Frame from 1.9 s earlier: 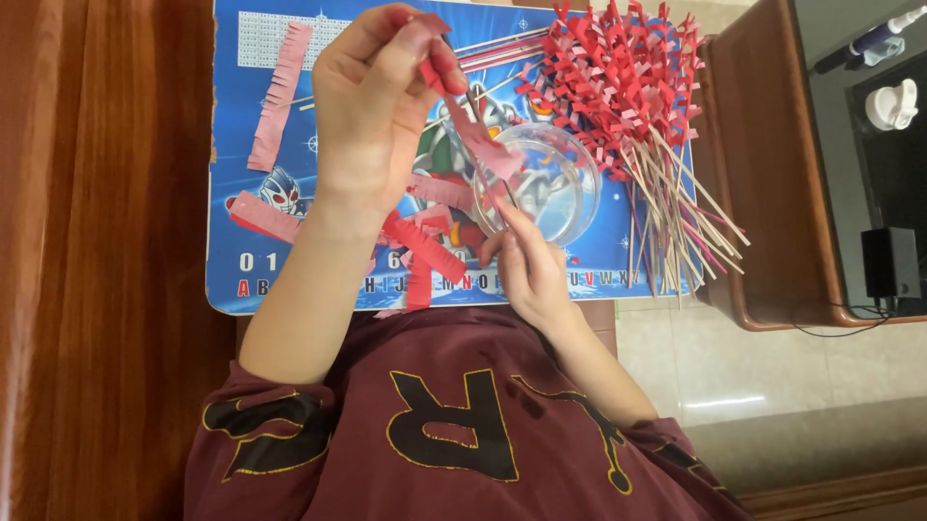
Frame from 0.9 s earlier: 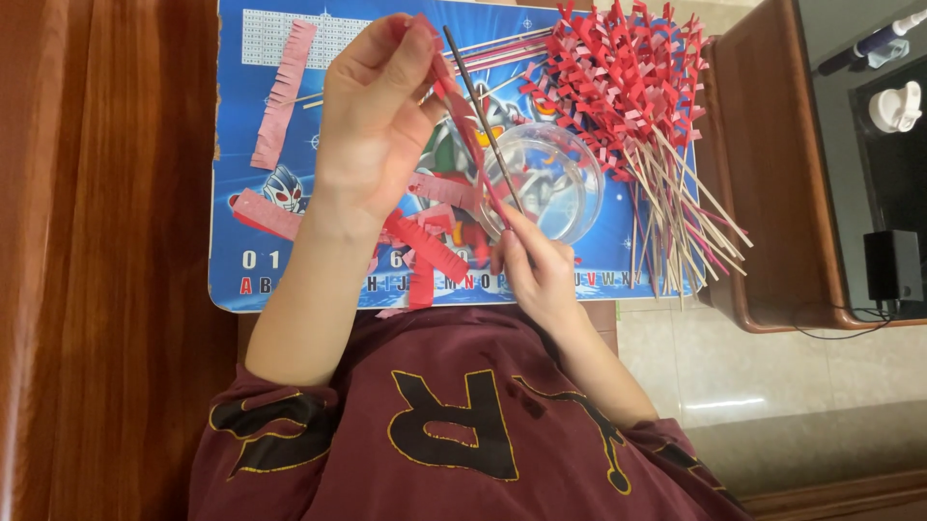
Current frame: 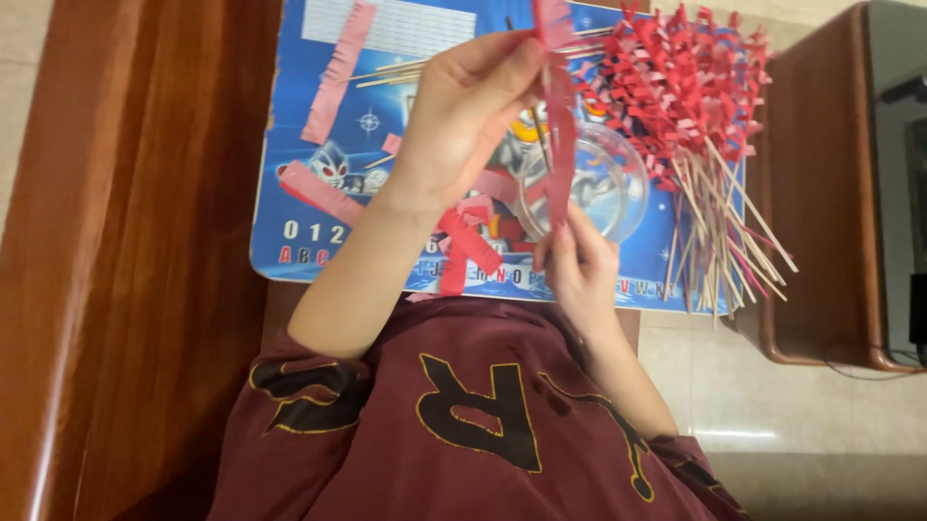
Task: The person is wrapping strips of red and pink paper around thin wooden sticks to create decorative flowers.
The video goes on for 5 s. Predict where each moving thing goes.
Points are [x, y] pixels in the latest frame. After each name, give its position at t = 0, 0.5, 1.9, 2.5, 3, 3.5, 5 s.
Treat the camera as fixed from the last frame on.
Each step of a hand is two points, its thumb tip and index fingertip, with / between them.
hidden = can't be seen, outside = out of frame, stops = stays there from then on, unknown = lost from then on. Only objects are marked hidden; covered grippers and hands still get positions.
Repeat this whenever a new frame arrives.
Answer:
thin wooden stick: [553, 145] [554, 144] [569, 173] [573, 183] [575, 178] [582, 171] [578, 165]
red and pink fringed paper strip: [559, 104] [563, 115] [578, 94] [583, 108] [584, 107] [587, 107] [549, 94]
left hand: [523, 60]/[545, 47] [532, 71]/[562, 56] [554, 108]/[576, 103] [555, 117]/[581, 122] [562, 126]/[582, 123] [574, 153]/[584, 134] [557, 124]/[562, 115]
right hand: [559, 224]/[549, 191] [561, 225]/[546, 196] [566, 232]/[535, 223] [582, 234]/[551, 237] [577, 226]/[562, 208] [604, 207]/[587, 200] [648, 213]/[618, 191]

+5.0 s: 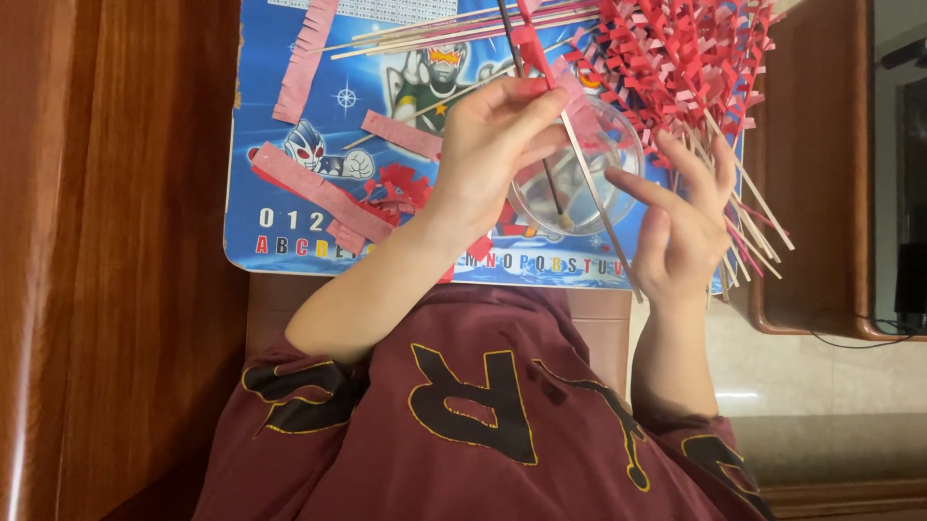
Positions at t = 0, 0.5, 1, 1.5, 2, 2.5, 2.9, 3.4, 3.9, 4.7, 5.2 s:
thin wooden stick: [574, 145] [581, 142] [597, 142] [599, 145] [603, 151] [571, 112] [574, 118] [571, 134] [593, 138] hidden hidden
red and pink fringed paper strip: [543, 65] [544, 67] [576, 72] [585, 76] [600, 80] [560, 22] [578, 21] [566, 44] [583, 67] hidden hidden
left hand: [552, 100]/[556, 89] [550, 96]/[559, 78] [571, 122]/[587, 104] [587, 138]/[603, 123] [594, 155]/[613, 139] [575, 145]/[588, 139] [573, 161]/[587, 156] [574, 182]/[590, 180] [573, 184]/[588, 166] [361, 128]/[375, 108] [356, 75]/[351, 59]
right hand: [648, 197]/[617, 172] [595, 186]/[600, 172] [605, 181]/[611, 165] [605, 185]/[604, 162] [613, 189]/[601, 167] [580, 199]/[572, 175] [580, 207]/[557, 200] [588, 217]/[559, 213] [602, 217]/[590, 192] [627, 316]/[614, 308] [597, 333]/[574, 331]

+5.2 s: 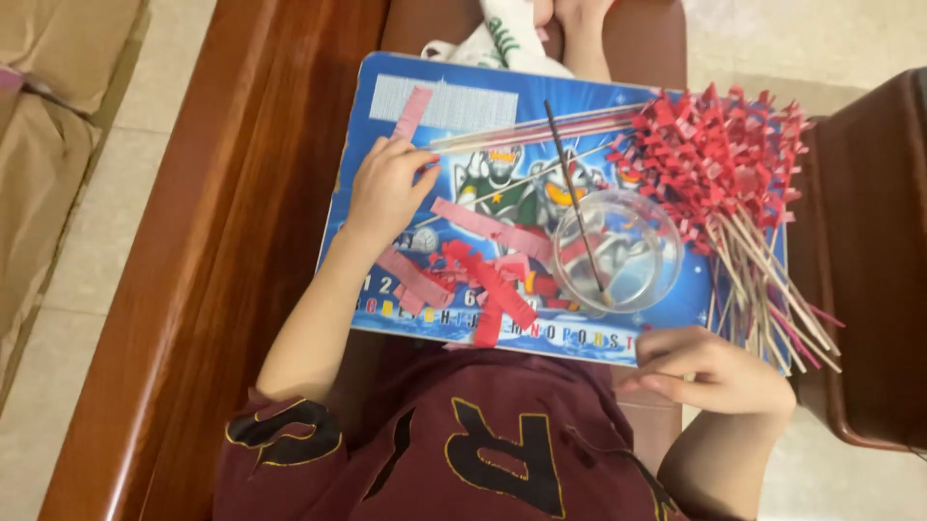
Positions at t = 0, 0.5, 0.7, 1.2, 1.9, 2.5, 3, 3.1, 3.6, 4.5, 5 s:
red fringed paper strip with pink back: [495, 287] [495, 287] [495, 287] [495, 287] [495, 287] [495, 287] [495, 287] [495, 287] [495, 287] [524, 308] [522, 301]
plain pale wooden stick: hidden hidden hidden hidden hidden hidden [454, 124] [460, 118] [469, 117] [417, 170] [417, 170]
left hand: [436, 172]/[433, 161] [442, 154]/[442, 152] [444, 159]/[446, 155] [398, 151]/[395, 140] [437, 191]/[433, 179] [445, 187]/[440, 182] [399, 155]/[397, 153] [425, 170]/[426, 161] [444, 120]/[438, 116] [518, 327]/[532, 312] [530, 298]/[538, 284]
right hand: [639, 394]/[618, 392] [666, 359]/[641, 351] [671, 356]/[643, 347] [668, 356]/[641, 341] [657, 352]/[632, 340] [661, 354]/[633, 338] [666, 348]/[642, 333] [648, 313]/[627, 301] [839, 287]/[790, 294] [721, 253]/[700, 257] [733, 254]/[711, 255]

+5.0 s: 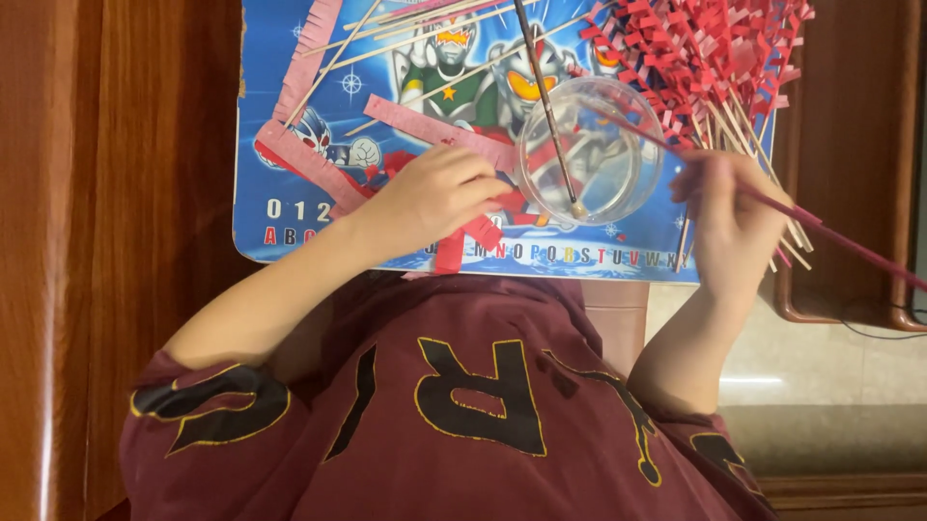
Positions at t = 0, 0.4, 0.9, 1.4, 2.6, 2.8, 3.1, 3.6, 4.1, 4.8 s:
thin wooden stick with a pink side: [753, 195] [739, 187] [736, 200] [751, 227] [642, 150] [630, 151] [639, 149] [649, 151] stops
red fringed paper strip with pink back: [481, 224] [470, 177] [481, 154] [434, 84] [604, 42] [612, 41] [627, 44] [685, 44] [668, 64] [679, 93]
left hand: [491, 221]/[498, 203] [465, 223]/[485, 212] [473, 169]/[489, 114] [463, 4]/outside outside outside outside outside outside [659, 8]/outside
right hand: [721, 157]/[695, 159] [731, 166]/[702, 175] [704, 174]/[685, 178] [688, 182]/[675, 169] [633, 204]/[651, 159] [626, 205]/[641, 159] [632, 201]/[646, 158] [638, 204]/[654, 160] [629, 207]/[649, 169] [629, 207]/[645, 168]

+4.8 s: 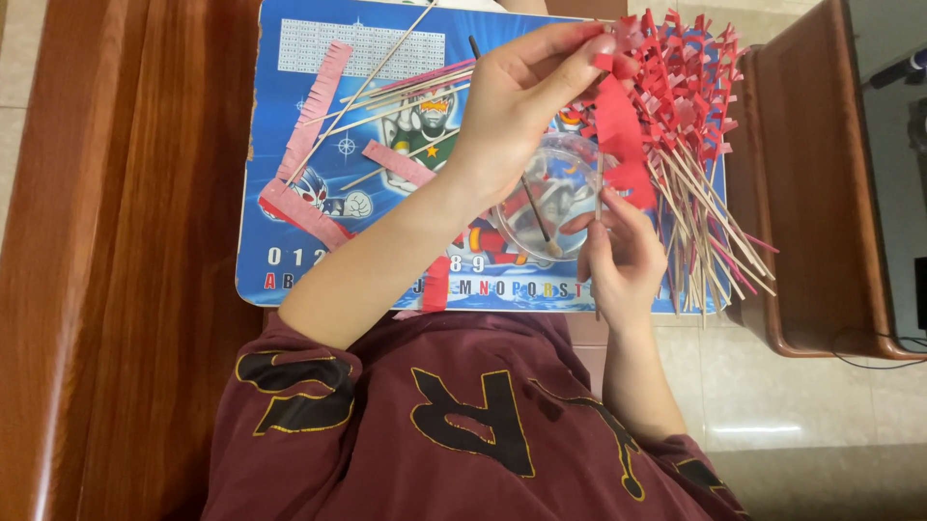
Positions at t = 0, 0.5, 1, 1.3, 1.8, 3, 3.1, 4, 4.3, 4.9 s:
thin wooden stick with a pink side: [600, 177] [591, 175] [582, 162] [572, 149] [582, 140] [576, 137] [577, 138] [562, 147] [560, 149] [565, 155]
red fringed paper strip with pink back: [618, 123] [607, 118] [553, 117] [516, 89] [520, 92] [521, 94] [521, 92] [522, 95] [535, 92] [544, 94]
left hand: [592, 57]/[615, 30] [586, 58]/[608, 29] [535, 9]/[560, 2] outside outside outside outside [532, 19]/[565, 4] [525, 22]/[553, 13] [542, 51]/[576, 41]
right hand: [594, 225]/[605, 190] [618, 209]/[650, 163] [620, 213]/[625, 196] [586, 218]/[595, 203] [600, 207]/[606, 201] [596, 213]/[592, 200] [594, 217]/[585, 203] [581, 233]/[555, 217] [570, 234]/[556, 216] [579, 233]/[552, 225]

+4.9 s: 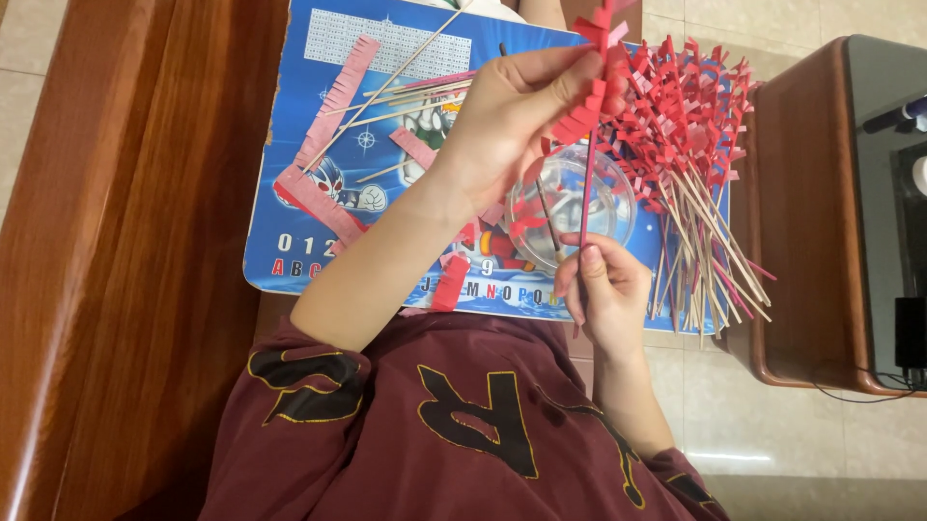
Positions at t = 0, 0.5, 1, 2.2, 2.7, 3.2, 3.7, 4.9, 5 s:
thin wooden stick with a pink side: [588, 171] [584, 173] [590, 176] [594, 178] [592, 177] [595, 180] [577, 179] [574, 192] [573, 193]
red fringed paper strip with pink back: [579, 110] [588, 104] [610, 123] [618, 113] [612, 113] [610, 116] [588, 109] [579, 120] [578, 120]
left hand: [583, 70]/[615, 64] [577, 68]/[605, 55] [581, 91]/[611, 75] [589, 126]/[610, 114] [589, 133]/[605, 117] [588, 149]/[609, 142] [572, 138]/[590, 132] [574, 145]/[586, 143] [568, 139]/[582, 135]
right hand: [591, 248]/[564, 238] [576, 250]/[566, 227] [587, 250]/[558, 239] [597, 240]/[569, 228] [592, 244]/[576, 227] [601, 236]/[573, 227] [611, 205]/[589, 202] [618, 210]/[597, 195] [616, 211]/[594, 195]

